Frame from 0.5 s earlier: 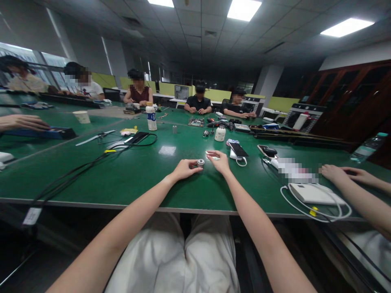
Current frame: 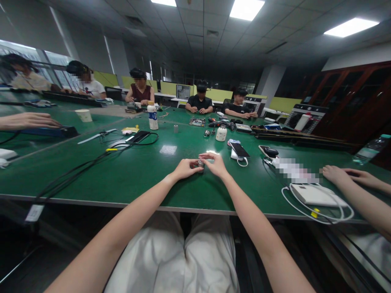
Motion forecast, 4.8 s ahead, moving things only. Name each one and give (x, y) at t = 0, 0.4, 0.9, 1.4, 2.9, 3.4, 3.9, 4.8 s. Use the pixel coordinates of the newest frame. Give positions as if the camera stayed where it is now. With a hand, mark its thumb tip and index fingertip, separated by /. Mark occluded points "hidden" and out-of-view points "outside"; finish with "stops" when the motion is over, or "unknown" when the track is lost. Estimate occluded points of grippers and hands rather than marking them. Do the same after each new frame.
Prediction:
left hand: (203, 169)/(204, 164) (204, 167)/(203, 159) (203, 159)/(203, 159) (193, 161)/(192, 161) (204, 169)/(202, 164) stops
right hand: (201, 159)/(198, 157) (215, 151)/(211, 148) (220, 153)/(217, 159) (218, 153)/(217, 159) (211, 157)/(211, 158) (202, 157)/(201, 158) (203, 157)/(202, 160) (211, 161)/(212, 162)

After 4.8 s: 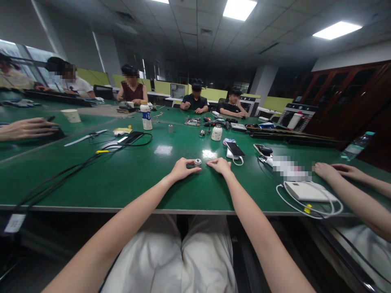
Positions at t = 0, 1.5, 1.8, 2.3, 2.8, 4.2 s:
right hand: (207, 161)/(208, 162) (201, 154)/(201, 155) (208, 163)/(210, 163) (201, 156)/(201, 156) (200, 154)/(201, 161) (199, 156)/(198, 157)

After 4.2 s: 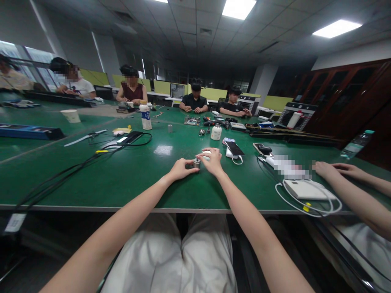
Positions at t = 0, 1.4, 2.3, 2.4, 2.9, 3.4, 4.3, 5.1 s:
right hand: (198, 156)/(197, 156) (208, 161)/(210, 162) (197, 157)/(196, 158) (197, 156)/(196, 158) (196, 157)/(197, 158) (207, 161)/(209, 162) (197, 155)/(197, 157) (196, 156)/(197, 157)

